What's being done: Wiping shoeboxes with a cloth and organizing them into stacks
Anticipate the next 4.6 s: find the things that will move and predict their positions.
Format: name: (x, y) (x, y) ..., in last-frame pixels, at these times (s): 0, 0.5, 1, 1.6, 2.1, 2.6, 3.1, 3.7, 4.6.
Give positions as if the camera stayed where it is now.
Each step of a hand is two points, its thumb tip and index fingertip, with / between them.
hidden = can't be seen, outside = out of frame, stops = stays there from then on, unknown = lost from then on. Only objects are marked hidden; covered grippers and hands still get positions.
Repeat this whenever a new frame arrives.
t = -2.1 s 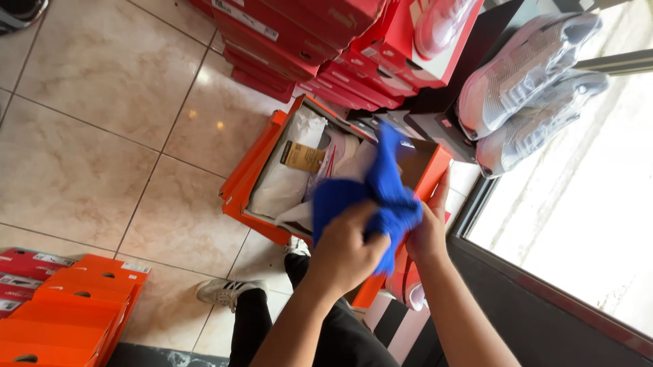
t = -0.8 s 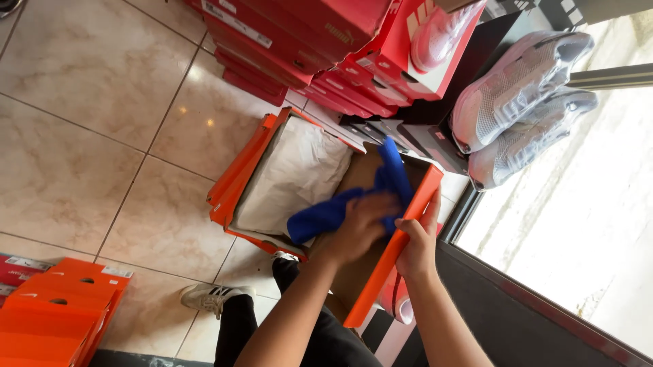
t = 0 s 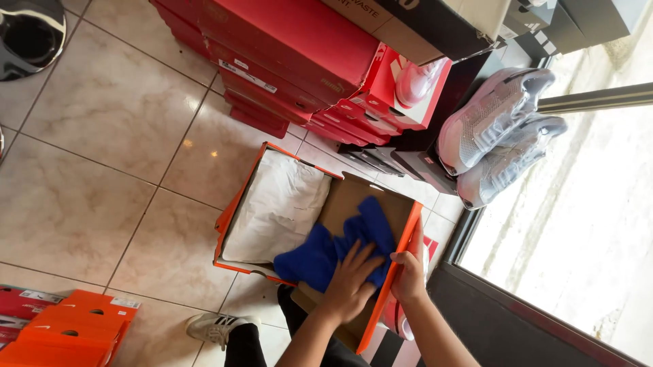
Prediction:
blue cloth: (332, 250) (323, 251) (177, 324) (256, 296) outside outside outside (201, 267) (239, 183)
orange Nike shoebox: (311, 229) (313, 225) (277, 216) (285, 207) (172, 313) outside outside outside outside
orange Nike shoebox: (233, 218) (233, 218) (233, 218) (233, 218) (233, 218) (233, 218) (233, 218) (233, 218) (250, 200)
left hand: (371, 286)/(382, 260) (355, 284)/(370, 264) (130, 358)/(133, 345) (248, 257)/(237, 257) outside outside outside (141, 282)/(166, 257) (229, 229)/(207, 232)
right hand: (398, 264)/(410, 210) (394, 258)/(424, 207) (285, 225)/(323, 184) (273, 186)/(289, 163) (117, 331)/(138, 262) outside outside (210, 261)/(209, 249) (226, 212)/(220, 190)

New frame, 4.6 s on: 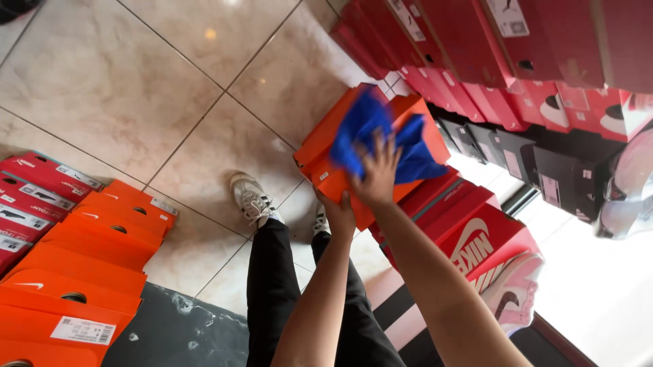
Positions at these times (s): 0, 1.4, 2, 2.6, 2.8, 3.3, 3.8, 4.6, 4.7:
blue cloth: (377, 141) (438, 145) (386, 212) (405, 162) (406, 176) (413, 183) (429, 200) (404, 213) (389, 231)
orange Nike shoebox: (377, 163) (372, 170) (390, 170) (391, 165) (386, 167) (389, 164) (402, 163) (417, 185) (423, 187)
left hand: (344, 188)/(314, 180) (336, 197)/(309, 192) (344, 193)/(319, 186) (353, 197)/(322, 184) (352, 199)/(321, 184) (350, 197)/(319, 185) (367, 205)/(327, 183) (406, 278)/(400, 276) (403, 275)/(396, 279)
right hand: (348, 167)/(352, 141) (439, 136)/(443, 141) (389, 205)/(399, 215) (388, 179)/(407, 157) (433, 154)/(456, 142) (420, 175)/(448, 165) (440, 205)/(448, 202) (414, 239)/(395, 218) (412, 261)/(390, 249)

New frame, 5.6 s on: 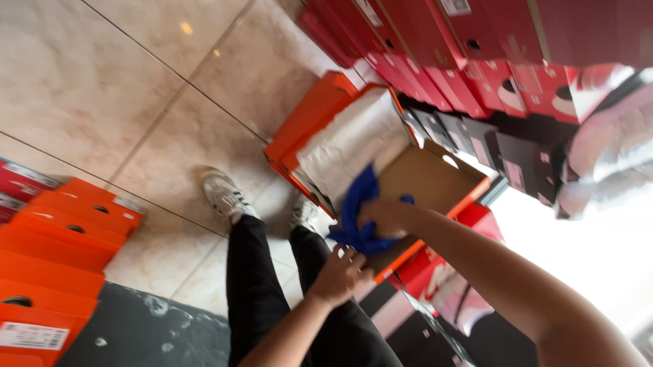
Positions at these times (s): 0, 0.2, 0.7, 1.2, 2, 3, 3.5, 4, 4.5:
blue cloth: (362, 212) (396, 210) (369, 211) (404, 138) (257, 269) (91, 295) (175, 286) (274, 135) (295, 80)
orange Nike shoebox: (383, 173) (378, 179) (372, 167) (346, 154) (222, 288) (53, 306) (95, 313) stops
orange Nike shoebox: (304, 117) (304, 117) (304, 117) (304, 117) (304, 117) (304, 117) (304, 117) (287, 145) (285, 141)
left hand: (366, 273)/(365, 272) (368, 276)/(362, 277) (354, 249)/(347, 235) (297, 179)/(283, 179) (177, 366)/(182, 354) (57, 317)/(28, 332) (171, 299)/(162, 284) (263, 175)/(231, 171) (273, 172)/(242, 167)
right hand: (381, 228)/(363, 229) (411, 204)/(394, 201) (405, 231)/(379, 210) (373, 111)/(388, 99) (218, 286)/(214, 251) (47, 303)/(43, 281) (165, 281)/(179, 246) (264, 137)/(284, 109) (292, 78)/(305, 54)

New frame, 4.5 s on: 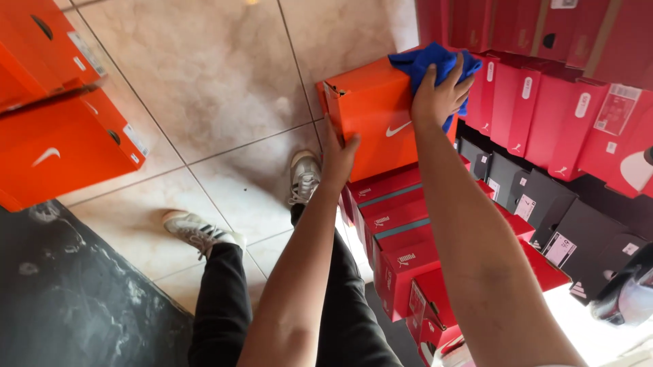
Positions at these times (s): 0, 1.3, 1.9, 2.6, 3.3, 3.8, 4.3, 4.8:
blue cloth: (434, 73) (448, 68) (398, 102) (438, 107) (413, 172) (317, 209) (338, 129) (332, 145)
orange Nike shoebox: (388, 117) (384, 109) (395, 112) (409, 105) (415, 120) (411, 125) (407, 111) (401, 120)
left hand: (356, 137)/(328, 115) (358, 133)/(325, 117) (358, 139)/(331, 117) (367, 133)/(340, 107) (368, 132)/(346, 101) (340, 176)/(332, 157) (340, 116)/(338, 107) (333, 134)/(317, 127)
right hand: (433, 68)/(461, 55) (470, 80)/(460, 88) (380, 123)/(393, 92) (434, 114)/(464, 110) (411, 174)/(400, 165) (331, 211)/(331, 199) (387, 112)/(449, 81) (378, 121)/(440, 95)

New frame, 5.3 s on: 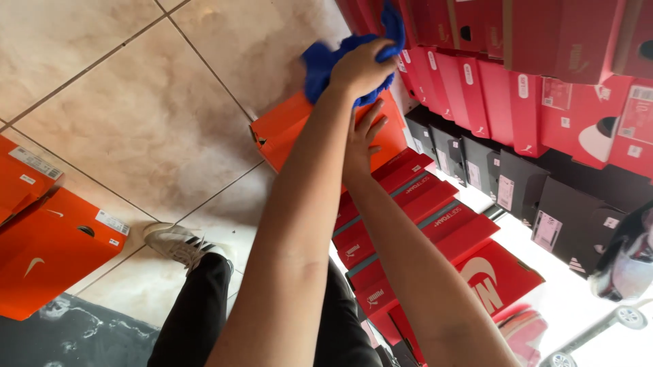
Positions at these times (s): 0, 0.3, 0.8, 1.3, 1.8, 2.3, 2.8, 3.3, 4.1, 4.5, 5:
blue cloth: (347, 63) (279, 111) (278, 167) (251, 171) (272, 224) (182, 179) (185, 216) (231, 218) (322, 119) (312, 182) (311, 266)
orange Nike shoebox: (326, 138) (349, 126) (331, 149) (326, 151) (330, 152) (300, 136) (344, 153) (364, 160) (382, 117) (391, 136) (391, 195)
left hand: (396, 59)/(392, 46) (299, 90)/(292, 85) (275, 158)/(277, 145) (241, 161)/(230, 162) (270, 203)/(270, 190) (160, 170)/(166, 147) (178, 200)/(198, 143) (243, 153)/(233, 131) (292, 111)/(300, 61) (306, 140)/(313, 90) (381, 203)/(368, 158)
right hand: (336, 136)/(352, 103) (312, 137)/(368, 91) (374, 101)/(376, 97) (383, 125)/(398, 121) (377, 138)/(405, 128) (373, 6)/outside (217, 229)/(235, 181) (231, 222)/(243, 191) (330, 121)/(345, 106) (323, 181)/(336, 176) (319, 262)/(342, 253)

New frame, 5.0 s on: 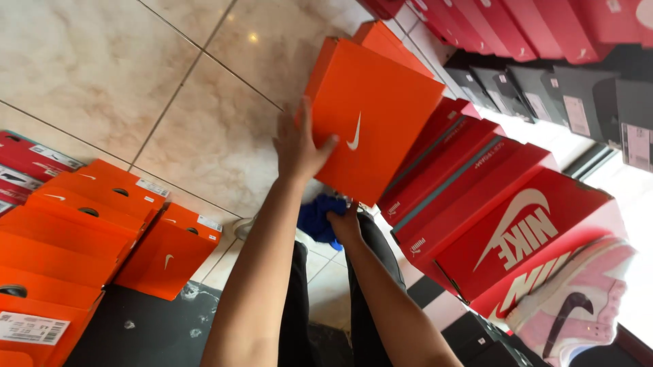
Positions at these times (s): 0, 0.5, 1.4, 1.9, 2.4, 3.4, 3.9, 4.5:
blue cloth: (322, 219) (319, 211) (215, 237) (111, 289) (166, 194) (291, 33) (107, 99) (131, 243)
orange Nike shoebox: (367, 122) (325, 119) (214, 252) (126, 287) (115, 311) (172, 343) stops
orange Nike shoebox: (393, 51) (393, 51) (393, 51) (393, 51) (393, 51) (244, 139) (83, 260) (34, 340)
left hand: (336, 137)/(304, 98) (315, 145)/(279, 114) (167, 328)/(137, 297) (67, 357)/(39, 357) (99, 330)/(73, 334) (212, 147)/(216, 134) (83, 240)/(104, 216) (97, 244)/(70, 271)
right hand: (326, 213)/(348, 196) (327, 207)/(329, 194) (216, 262)/(210, 213) (108, 304)/(108, 279) (176, 199)/(175, 186) (254, 17)/(273, 34) (111, 98)/(75, 60) (158, 261)/(126, 251)

